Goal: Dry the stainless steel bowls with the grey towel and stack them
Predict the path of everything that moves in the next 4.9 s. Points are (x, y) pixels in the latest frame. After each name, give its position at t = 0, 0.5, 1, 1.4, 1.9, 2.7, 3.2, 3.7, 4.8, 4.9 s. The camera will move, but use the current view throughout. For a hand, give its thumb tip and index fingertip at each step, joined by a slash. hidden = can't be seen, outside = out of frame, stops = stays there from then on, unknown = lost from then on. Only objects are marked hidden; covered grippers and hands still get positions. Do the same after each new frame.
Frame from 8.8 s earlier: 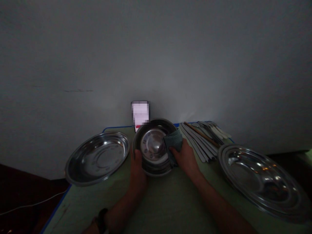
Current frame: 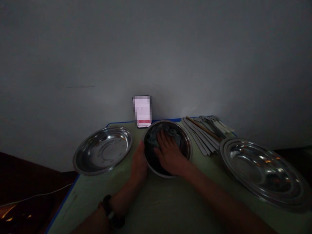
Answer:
stainless steel bowl: (167, 148) (167, 146) (167, 146) (170, 147) (153, 145) (149, 111) (141, 98) (160, 118) (145, 101) (148, 99)
grey towel: (165, 143) (159, 161) (180, 151) (209, 105) (157, 127) (178, 101) (143, 107) (153, 101) (142, 110) (144, 106)
right hand: (155, 149)/(158, 134) (158, 182)/(152, 162) (181, 161)/(180, 161) (210, 112)/(198, 116) (159, 129)/(155, 122) (178, 102)/(173, 91) (146, 119)/(152, 92) (163, 105)/(154, 80) (144, 121)/(145, 96) (146, 121)/(146, 94)

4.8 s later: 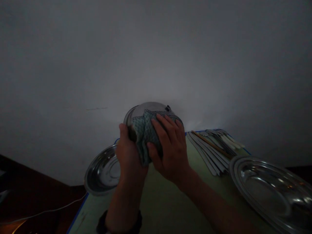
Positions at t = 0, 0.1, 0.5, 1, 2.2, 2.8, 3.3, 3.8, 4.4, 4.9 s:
stainless steel bowl: (151, 124) (154, 123) (162, 158) (159, 159) (170, 172) (165, 156) (158, 128) (158, 152) (159, 132) (153, 122)
grey towel: (149, 133) (151, 131) (167, 129) (178, 127) (173, 144) (178, 124) (185, 130) (181, 128) (184, 125) (187, 123)
left hand: (124, 123)/(138, 124) (135, 120)/(147, 128) (161, 129)/(163, 148) (149, 133)/(148, 154) (169, 146)/(170, 158) (150, 129)/(148, 147) (126, 129)/(137, 128) (138, 126)/(142, 136) (132, 124)/(140, 125) (127, 122)/(140, 125)
right hand: (151, 144)/(152, 121) (152, 144)/(152, 119) (172, 127)/(162, 119) (173, 127)/(176, 134) (171, 144)/(179, 149) (176, 124)/(175, 129) (188, 120)/(177, 119) (177, 122)/(172, 126) unknown

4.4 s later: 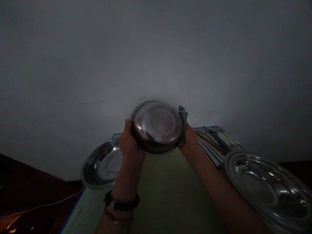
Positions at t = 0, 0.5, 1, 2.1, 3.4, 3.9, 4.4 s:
stainless steel bowl: (156, 127) (150, 117) (152, 130) (157, 128) (163, 124) (177, 133) (185, 147)
grey towel: (181, 121) (184, 119) (150, 125) (156, 121) (177, 164) stops
stack of stainless steel bowls: (269, 189) (269, 189) (269, 189) (269, 189) (269, 189) (269, 189) (261, 185)
left hand: (129, 119)/(137, 120) (123, 116)/(136, 119) (144, 120)/(148, 132) (147, 116)/(158, 124) (163, 139)/(149, 108) (167, 137)/(165, 129) (179, 142)/(173, 135)

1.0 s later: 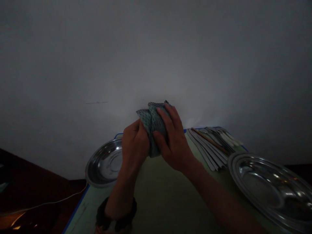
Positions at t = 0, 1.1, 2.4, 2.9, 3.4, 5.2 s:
stainless steel bowl: (156, 130) (161, 128) (166, 124) (180, 133) (188, 148) (273, 206)
grey towel: (154, 125) (161, 121) (180, 165) stops
stack of stainless steel bowls: (272, 190) (272, 190) (272, 190) (272, 190) (266, 187) (274, 193)
left hand: (148, 119)/(152, 131) (151, 116)/(161, 124) (167, 139)/(154, 108) (171, 137)/(168, 129) (182, 142)/(176, 135) (245, 174)/(230, 171)
right hand: (156, 133)/(158, 110) (165, 130)/(165, 110) (190, 123)/(183, 112) (207, 120)/(198, 120) (262, 171)/(255, 165) (265, 167)/(256, 159)

